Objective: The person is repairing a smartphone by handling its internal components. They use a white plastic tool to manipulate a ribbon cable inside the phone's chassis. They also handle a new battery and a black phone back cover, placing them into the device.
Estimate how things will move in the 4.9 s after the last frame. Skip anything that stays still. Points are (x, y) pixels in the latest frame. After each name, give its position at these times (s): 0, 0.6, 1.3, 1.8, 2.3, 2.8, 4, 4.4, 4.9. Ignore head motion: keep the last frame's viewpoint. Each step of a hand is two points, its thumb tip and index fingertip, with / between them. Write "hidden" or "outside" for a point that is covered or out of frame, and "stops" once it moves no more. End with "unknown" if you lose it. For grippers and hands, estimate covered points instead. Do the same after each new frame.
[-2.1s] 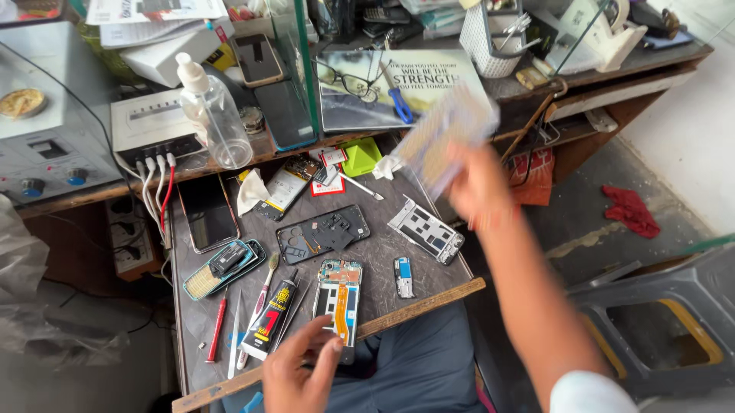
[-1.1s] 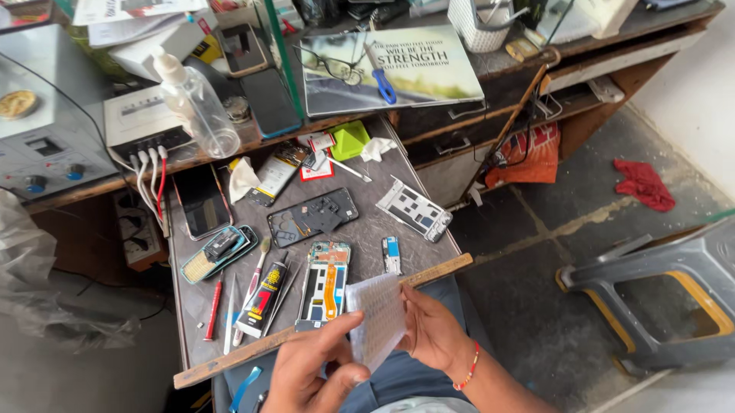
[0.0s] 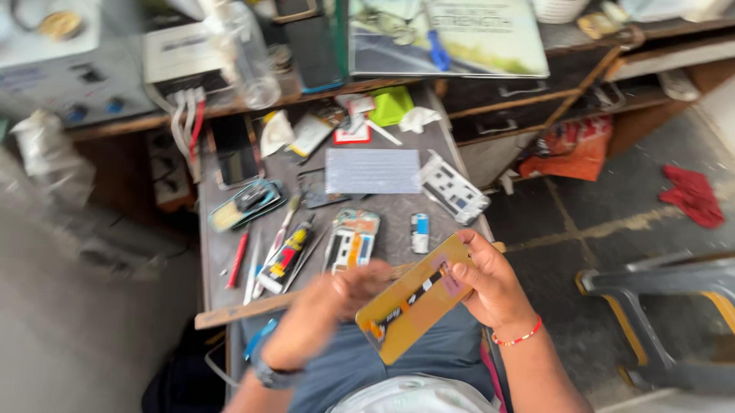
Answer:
black replacement screen with red Fyndus logo: (416, 298) (327, 322) (293, 253) (290, 272) (319, 265) (349, 282) (374, 267) (373, 269) (370, 277)
phone chassis with circuit board and orange ribbon cable: (350, 244) (350, 244) (358, 237) (365, 255) (381, 252) (394, 244) hidden hidden hidden
left hand: (339, 278)/(377, 266) (291, 350)/(331, 300) (279, 273)/(296, 236) (253, 311)/(300, 246) (339, 303)/(311, 246) (372, 333)/(338, 274) (395, 319)/(363, 261) (394, 316)/(366, 264) (347, 313)/(315, 280)
right hand: (458, 266)/(452, 241) (406, 242)/(408, 221) (355, 267)/(349, 232) (356, 284)/(360, 219) (402, 257)/(382, 220) (415, 253)/(397, 203) (390, 289)/(378, 222) (392, 289)/(371, 225) (404, 253)/(360, 231)

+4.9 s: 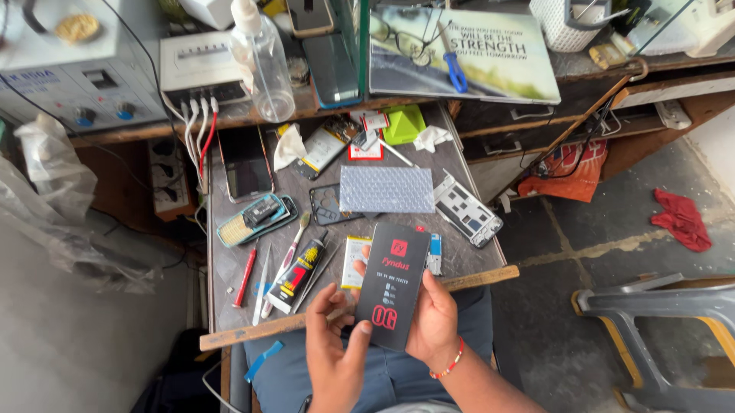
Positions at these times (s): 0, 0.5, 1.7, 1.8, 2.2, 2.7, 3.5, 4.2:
black replacement screen with red Fyndus logo: (392, 287) (405, 278) (403, 271) (402, 272) hidden hidden hidden hidden
phone chassis with circuit board and orange ribbon cable: hidden hidden hidden hidden (390, 278) (381, 308) (372, 331) (366, 327)
left hand: (365, 322)/(333, 286) (377, 326)/(374, 303) (371, 326)/(363, 296) (373, 327)/(361, 296) (365, 337)/(375, 318) (360, 333)/(343, 296) (358, 327)/(352, 302) (354, 324)/(341, 294)
right hand: (431, 266)/(384, 239) (441, 267)/(398, 233) (416, 276)/(423, 235) (415, 275)/(423, 234) (408, 280)/(403, 245) (390, 303)/(382, 281) (377, 337)/(366, 321) (374, 336)/(367, 319)

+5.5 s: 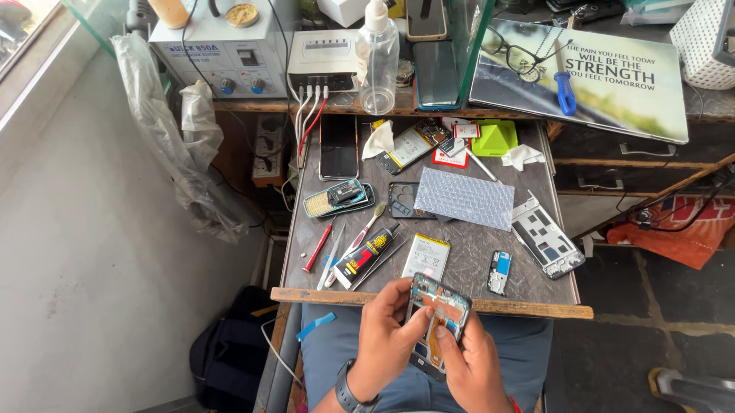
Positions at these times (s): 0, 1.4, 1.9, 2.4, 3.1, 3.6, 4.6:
phone chassis with circuit board and orange ribbon cable: (435, 325) (517, 296) (497, 284) (495, 282) (499, 284) (484, 297) (476, 308)
white phone battery with yellow edges: (426, 259) (422, 236) (496, 292) (487, 287) (487, 289) (474, 305) (470, 319)
left hand: (430, 309)/(424, 283) (404, 238)/(402, 232) (484, 317)/(491, 302) (479, 316)/(485, 303) (489, 326)/(493, 289) (462, 316)/(455, 271) (463, 331)/(453, 295)
right hand: (440, 327)/(436, 302) (536, 296)/(542, 262) (517, 298)/(517, 268) (522, 296)/(519, 269) (531, 300)/(516, 267) (509, 302)/(504, 269) (498, 302)/(488, 281)

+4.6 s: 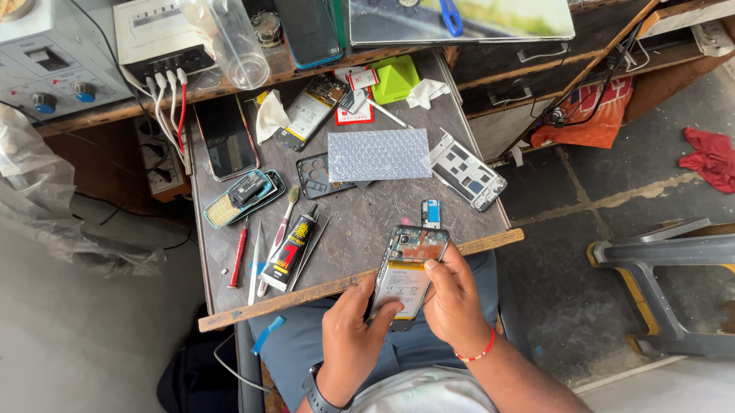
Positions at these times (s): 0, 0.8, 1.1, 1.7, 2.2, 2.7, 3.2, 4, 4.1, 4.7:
black replacement screen with red Fyndus logo: hidden hidden hidden (340, 307) (349, 307) (352, 313) (352, 326) (352, 259) (349, 241) (348, 235)
phone chassis with circuit board and orange ribbon cable: (408, 276) (401, 272) (386, 275) hidden hidden hidden hidden hidden hidden hidden
white phone battery with yellow edges: (403, 290) (399, 287) (386, 291) hidden hidden hidden hidden hidden hidden hidden
left hand: (399, 305)/(380, 271) (416, 314)/(386, 262) (421, 317)/(380, 253) (312, 329)/(354, 274) (321, 315)/(358, 280) (354, 313)/(350, 287) (347, 321)/(348, 297) (355, 254)/(350, 229) (352, 234)/(347, 212) (349, 226)/(345, 204)
right hand: (429, 263)/(415, 245) (425, 259)/(406, 241) (416, 277)/(393, 249) (388, 293)/(374, 277) (379, 296)/(371, 299) (379, 307)/(376, 307) (380, 318)/(372, 322) (385, 244)/(376, 250) (382, 224)/(372, 230) (379, 215)/(373, 224)

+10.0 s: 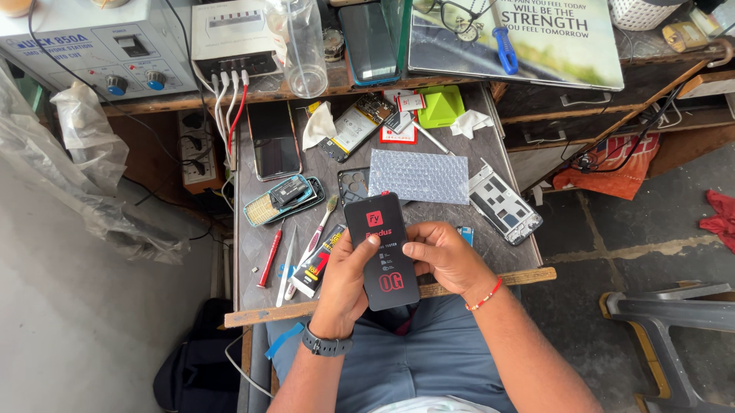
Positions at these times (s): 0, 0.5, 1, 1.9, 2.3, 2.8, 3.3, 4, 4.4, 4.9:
phone chassis with circuit board and orange ribbon cable: hidden hidden (353, 343) (358, 357) (359, 373) (358, 377) (354, 381) (349, 382) stops
white phone battery with yellow edges: hidden hidden (379, 332) (382, 345) (383, 360) (381, 364) (378, 367) (374, 382) (369, 384) (368, 382)
left hand: (376, 237)/(380, 222) (379, 256)/(375, 235) (350, 349)/(348, 344) (343, 384)/(348, 377) (336, 409)/(344, 399) outside/(343, 403) outside/(342, 408) (339, 395)/(340, 391) (330, 386)/(336, 385) (331, 391)/(336, 387)
right hand: (408, 244)/(395, 242) (399, 275)/(395, 259) (385, 349)/(378, 342) (384, 376)/(378, 366) (382, 398)/(374, 391) (383, 400)/(374, 394) (380, 406)/(369, 398) outside stops

